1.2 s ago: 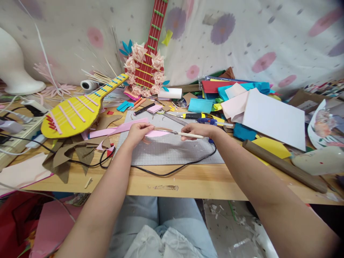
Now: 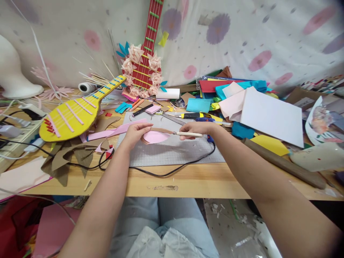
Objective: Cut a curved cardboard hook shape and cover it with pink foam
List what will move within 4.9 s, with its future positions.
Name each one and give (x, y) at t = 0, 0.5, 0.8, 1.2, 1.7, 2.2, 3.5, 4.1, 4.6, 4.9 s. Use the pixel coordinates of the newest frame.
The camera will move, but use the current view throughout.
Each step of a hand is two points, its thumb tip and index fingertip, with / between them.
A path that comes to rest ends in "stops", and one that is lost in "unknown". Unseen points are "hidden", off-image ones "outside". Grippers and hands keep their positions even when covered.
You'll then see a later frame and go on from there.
cardboard hook with pink foam: (156, 133) (156, 132) (152, 126) (153, 128) (156, 131) stops
left hand: (152, 128)/(153, 125) (151, 128)/(153, 125) (147, 123)/(147, 119) (147, 124)/(148, 121) (151, 127)/(153, 124) (152, 128)/(154, 125) stops

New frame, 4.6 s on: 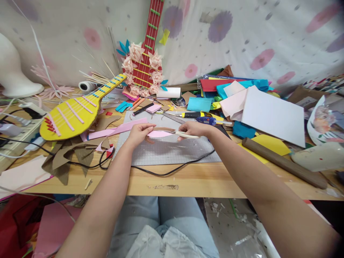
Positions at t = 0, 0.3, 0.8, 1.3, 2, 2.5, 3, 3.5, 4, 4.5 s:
white-handled scissors: (178, 133) (178, 133) (178, 134) (178, 133) (178, 134) (175, 129) (186, 127) (186, 127) (186, 127) (177, 129)
cardboard hook with pink foam: (160, 131) (159, 131) (159, 131) (159, 130) (159, 131) (149, 119) (164, 127) (163, 127) (164, 127) (154, 120)
left hand: (155, 128)/(156, 126) (154, 128)/(156, 125) (155, 128)/(157, 126) (155, 129)/(157, 126) (154, 128)/(155, 125) (146, 123)/(143, 118) (161, 130)/(157, 129) (160, 130)/(156, 130) (160, 130)/(156, 129) (154, 126)/(151, 125)
right hand: (177, 141)/(183, 138) (177, 141)/(183, 138) (177, 141)/(181, 139) (176, 141)/(181, 139) (177, 142)/(183, 138) (179, 133)/(179, 128) (163, 128)/(166, 125) (164, 128)/(169, 123) (165, 127)/(171, 121) (181, 129)/(181, 126)

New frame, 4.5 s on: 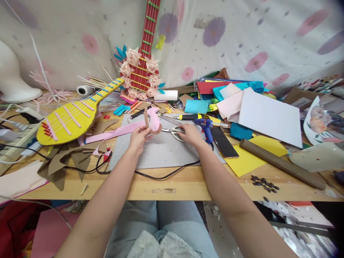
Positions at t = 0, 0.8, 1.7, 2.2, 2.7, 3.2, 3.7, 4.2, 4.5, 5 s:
white-handled scissors: (174, 131) (176, 133) (173, 135) (174, 134) (174, 135) (170, 138) (170, 139) (173, 137) stops
cardboard hook with pink foam: (152, 123) (150, 123) (151, 123) (145, 129) (144, 126) (146, 126) (148, 126) (150, 126) stops
left hand: (151, 129)/(148, 128) (150, 130)/(149, 126) (149, 129)/(150, 126) (146, 133)/(143, 128) (145, 128)/(143, 125) (146, 125)/(144, 124) (149, 125)/(147, 125) (151, 126)/(149, 124) stops
right hand: (179, 132)/(178, 128) (175, 139)/(179, 133) (174, 142)/(176, 136) (173, 139)/(177, 134) (172, 140)/(177, 136) (170, 143)/(174, 138) (168, 143)/(173, 140) (171, 142)/(176, 140) stops

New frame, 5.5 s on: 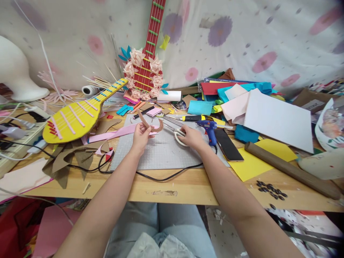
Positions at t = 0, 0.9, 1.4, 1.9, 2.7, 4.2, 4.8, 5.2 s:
cardboard hook with pink foam: (150, 128) (159, 137) (159, 135) (163, 147) (151, 125) (147, 128) stops
left hand: (152, 127)/(147, 125) (161, 138)/(161, 135) (159, 134)/(158, 129) (167, 147)/(168, 143) (157, 128)/(157, 129) (156, 132)/(154, 130) stops
right hand: (176, 136)/(181, 133) (171, 131)/(173, 127) (173, 130)/(177, 130) (170, 133)/(171, 129) (173, 135)/(176, 136) (175, 143)/(179, 137) stops

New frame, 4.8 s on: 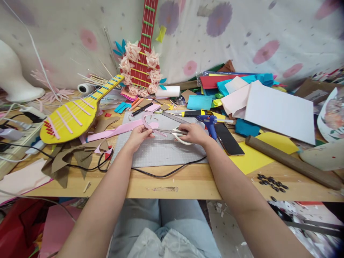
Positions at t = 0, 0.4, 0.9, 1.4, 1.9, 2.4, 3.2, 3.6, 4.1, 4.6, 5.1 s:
cardboard hook with pink foam: (147, 125) (147, 125) (147, 125) (148, 126) (148, 126) (148, 126) (148, 126) (148, 126) (148, 125) (147, 126) (155, 126)
right hand: (176, 138)/(179, 133) (175, 137)/(179, 134) (175, 140)/(179, 135) (175, 138)/(179, 134) (176, 139)/(180, 135) (175, 138)/(179, 134) (176, 140)/(179, 136) (175, 138)/(180, 136) (177, 135)/(180, 132) (175, 133)/(176, 131) (162, 137)/(162, 135)

